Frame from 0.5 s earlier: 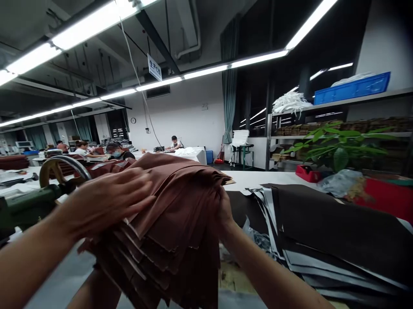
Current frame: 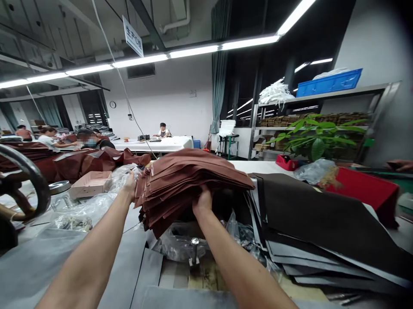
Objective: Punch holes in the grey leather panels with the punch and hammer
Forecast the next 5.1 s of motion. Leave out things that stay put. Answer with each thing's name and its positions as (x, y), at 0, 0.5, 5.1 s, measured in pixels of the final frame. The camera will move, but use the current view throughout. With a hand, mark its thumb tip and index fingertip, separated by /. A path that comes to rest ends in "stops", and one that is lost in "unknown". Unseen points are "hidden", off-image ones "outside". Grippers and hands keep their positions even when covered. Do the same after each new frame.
stack of brown leather pieces: (187, 185) (194, 198) (192, 201)
grey leather panel: (55, 262) (55, 262) outside
left hand: (158, 176)/(157, 175) (155, 198)/(155, 192) outside
right hand: (201, 180)/(199, 175) (215, 221)/(212, 212) unknown

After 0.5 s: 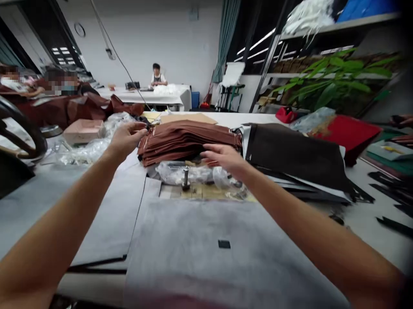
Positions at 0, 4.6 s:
grey leather panel: (97, 219) (210, 284)
left hand: (148, 136)/(147, 131) (148, 248)/(146, 246)

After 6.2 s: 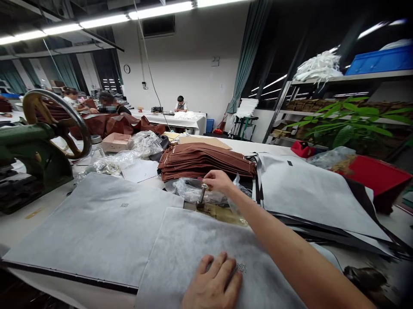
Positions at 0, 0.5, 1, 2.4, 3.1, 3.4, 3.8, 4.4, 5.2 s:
small dark metal fitting: hidden hidden hidden hidden hidden hidden hidden (252, 197) (239, 269)
left hand: (238, 285)/(239, 273) outside/(242, 276) outside/(242, 276) outside/(241, 277) outside/(243, 277) outside/(245, 280) outside/(245, 279) outside/(245, 279) outside/(244, 278)
right hand: (201, 180)/(203, 181) (244, 269)/(236, 264) (247, 275)/(239, 266) (248, 274)/(238, 264) outside/(241, 266) (253, 267)/(244, 249) (237, 203)/(243, 205) (250, 196)/(251, 198) (250, 273)/(239, 268)

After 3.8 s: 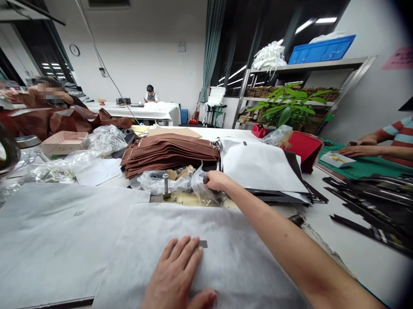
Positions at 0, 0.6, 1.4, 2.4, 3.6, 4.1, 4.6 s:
metal punch: (166, 186) (166, 186) (166, 186) (196, 194) (203, 231) (202, 231) (201, 226)
hammer with blue-wrapped handle: (319, 247) (319, 247) (319, 247) (319, 247) (333, 273) (327, 283) outside
small dark metal fitting: hidden (213, 178) (198, 244) (201, 245) hidden hidden hidden
left hand: (213, 293)/(203, 251) (211, 292)/(203, 251) (210, 292)/(202, 250) (212, 294)/(202, 249) (203, 244)/(202, 250) stops
right hand: (202, 186)/(207, 186) (210, 177)/(212, 178) (207, 245)/(198, 243) (192, 210)/(191, 209) (309, 250)/(312, 237) unknown

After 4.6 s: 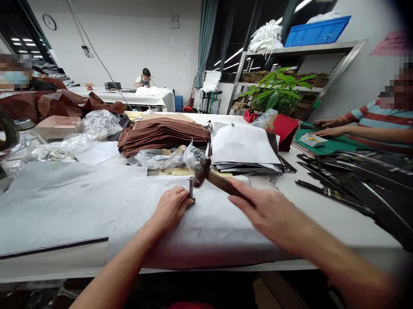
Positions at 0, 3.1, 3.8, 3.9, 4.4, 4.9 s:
grey leather panel: (61, 204) (182, 251) (182, 210) stops
metal punch: (191, 188) (161, 162) stops
hammer with blue-wrapped handle: (242, 194) (296, 215) stops
left hand: (192, 203)/(189, 207) (116, 205)/(118, 195) (203, 243)/(199, 203) (196, 222)/(198, 203) (191, 213)/(193, 205) (193, 213)/(192, 208)

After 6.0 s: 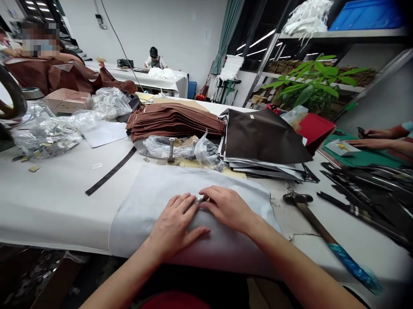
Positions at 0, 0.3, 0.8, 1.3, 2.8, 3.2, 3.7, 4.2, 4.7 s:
small dark metal fitting: hidden hidden hidden hidden (205, 179) (201, 197) stops
right hand: (205, 201)/(200, 197) (205, 201)/(201, 201) (205, 201)/(198, 201) (211, 207)/(204, 194) (207, 177)/(203, 174) (207, 200)/(201, 196) (207, 202)/(199, 200) stops

